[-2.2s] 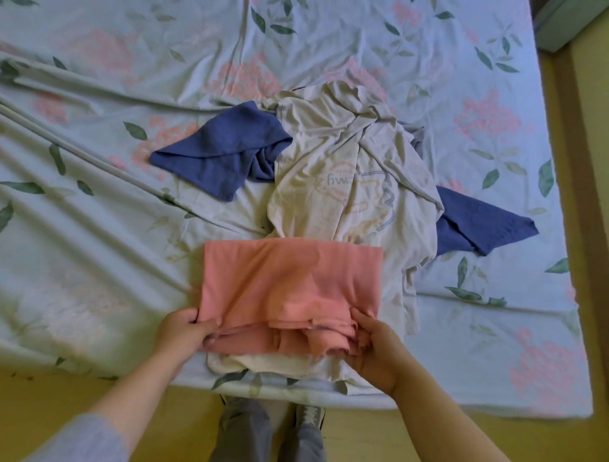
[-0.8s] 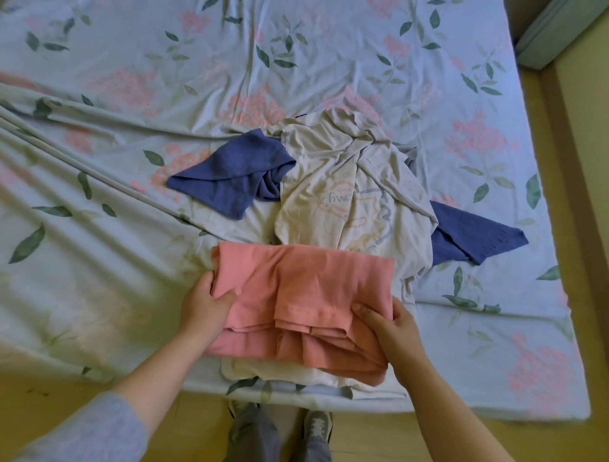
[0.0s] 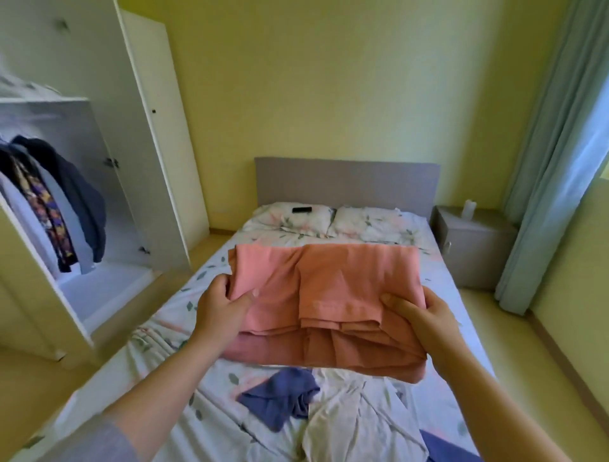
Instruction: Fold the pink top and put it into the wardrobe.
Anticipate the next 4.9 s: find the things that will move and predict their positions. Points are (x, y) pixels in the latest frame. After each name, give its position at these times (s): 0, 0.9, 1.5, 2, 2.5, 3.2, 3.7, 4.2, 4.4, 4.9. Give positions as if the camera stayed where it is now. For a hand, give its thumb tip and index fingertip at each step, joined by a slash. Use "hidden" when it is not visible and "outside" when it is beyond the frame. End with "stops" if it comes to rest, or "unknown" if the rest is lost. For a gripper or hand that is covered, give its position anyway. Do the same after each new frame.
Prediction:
pink top: (325, 309) outside outside outside outside outside (19, 141) (88, 131) (109, 129) (143, 120)
left hand: (256, 288)/(244, 283) outside outside outside outside outside (10, 125)/(16, 117) (72, 116)/(69, 110) (95, 114)/(93, 112) (131, 107)/(127, 105)
right hand: (382, 296)/(393, 294) (27, 151)/(48, 145) outside outside outside (5, 133)/(22, 134) (24, 127)/(34, 128) (101, 122)/(109, 123) (121, 118)/(127, 120) (155, 112)/(161, 115)

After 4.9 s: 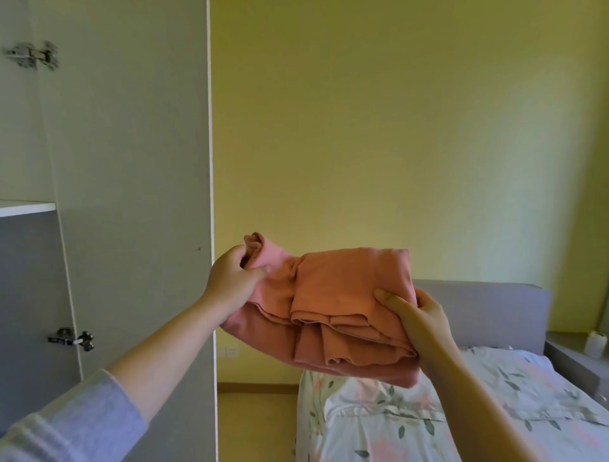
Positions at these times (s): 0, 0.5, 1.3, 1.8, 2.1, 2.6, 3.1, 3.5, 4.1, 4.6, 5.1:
pink top: (324, 310) (245, 257) outside outside outside outside outside outside outside outside outside
left hand: (271, 264)/(265, 260) (202, 237)/(195, 234) outside outside outside outside outside outside outside outside outside
right hand: (378, 291)/(386, 294) (283, 247)/(289, 250) (44, 168)/(52, 175) outside outside outside outside outside outside outside outside

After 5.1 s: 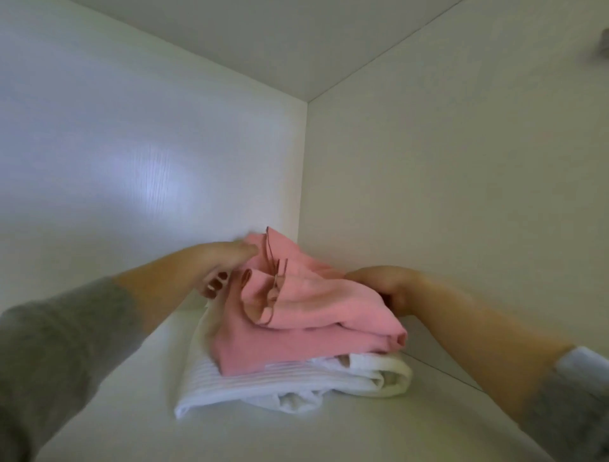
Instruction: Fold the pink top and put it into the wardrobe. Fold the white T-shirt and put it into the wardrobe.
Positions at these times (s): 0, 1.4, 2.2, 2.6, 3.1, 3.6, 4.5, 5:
pink top: (303, 310) (345, 318) (345, 318) hidden hidden hidden hidden hidden
left hand: (261, 252)/(243, 278) (331, 247)/(300, 248) unknown
right hand: (337, 290)/(333, 301) (396, 278)/(390, 274) unknown

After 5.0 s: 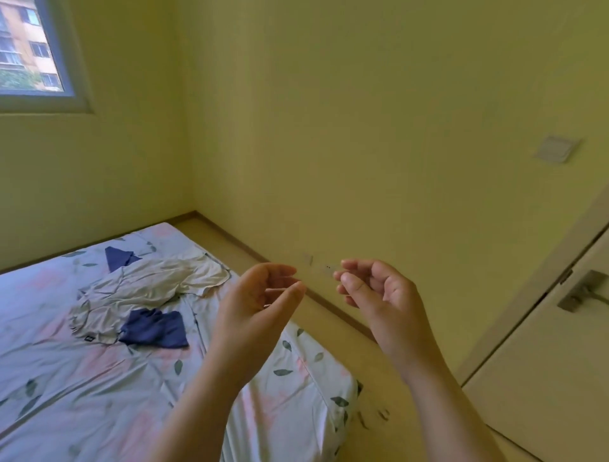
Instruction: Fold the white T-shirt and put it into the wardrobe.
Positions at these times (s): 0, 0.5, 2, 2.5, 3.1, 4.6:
left hand: (302, 287)/(299, 272) (348, 233)/(346, 225) (419, 178)/(416, 175) (350, 162)/(347, 159) (284, 149)/(282, 147) (166, 142)/(163, 141)
right hand: (345, 276)/(342, 266) (377, 224)/(374, 220) (429, 175)/(426, 172) (355, 156)/(353, 154) (288, 143)/(286, 141) (162, 135)/(159, 134)

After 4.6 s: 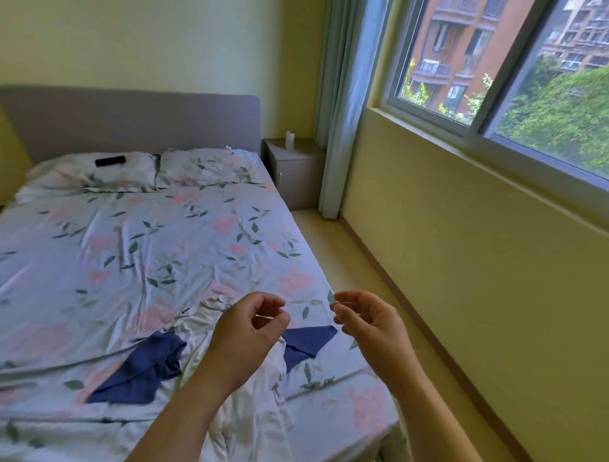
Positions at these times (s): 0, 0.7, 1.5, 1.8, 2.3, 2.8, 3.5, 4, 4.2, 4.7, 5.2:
white printed T-shirt: (245, 391) (245, 391) (245, 391) (245, 391) (235, 370) (239, 338) (264, 274) (344, 236) (351, 245) (348, 246) (355, 221)
left hand: (284, 312)/(284, 304) (263, 270)/(261, 267) (235, 326)/(234, 322) (228, 342)/(228, 338) (230, 350)/(230, 345) (227, 321)/(227, 318) (247, 241)/(232, 232) (301, 195)/(294, 218) (295, 165)/(290, 199) (296, 169)/(291, 177) (311, 165)/(317, 175)
right hand: (338, 306)/(334, 297) (300, 265)/(295, 261) (267, 315)/(264, 315) (257, 336)/(255, 330) (259, 334)/(257, 332) (262, 287)/(265, 298) (276, 172)/(263, 179) (358, 124)/(344, 128) (371, 133)/(365, 141) (374, 146)/(366, 146) (348, 131)/(344, 137)

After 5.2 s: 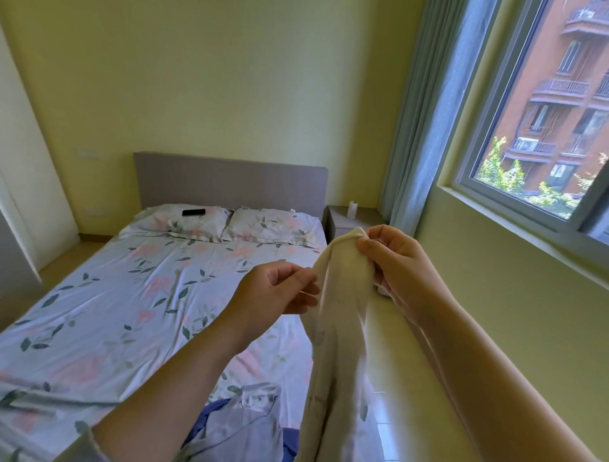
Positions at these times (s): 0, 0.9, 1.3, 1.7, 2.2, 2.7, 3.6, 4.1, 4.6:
white printed T-shirt: (338, 357) (262, 352) (278, 354) (295, 367) (272, 362) (278, 371) (274, 379) (257, 355) (249, 339)
left hand: (307, 269)/(315, 281) (303, 235)/(281, 265) (270, 286)/(246, 304) (279, 273)/(279, 288) (292, 276)/(259, 296) (288, 280)/(259, 298) (258, 268)/(254, 281) (254, 256)/(268, 255) (228, 255)/(240, 258)
right hand: (357, 237)/(351, 242) (311, 288)/(304, 289) (355, 227)/(339, 230) (368, 272)/(379, 251) (349, 248)/(346, 263) (302, 296)/(312, 254) (316, 287)/(317, 271) (312, 323)/(317, 332) (319, 244)/(297, 252)

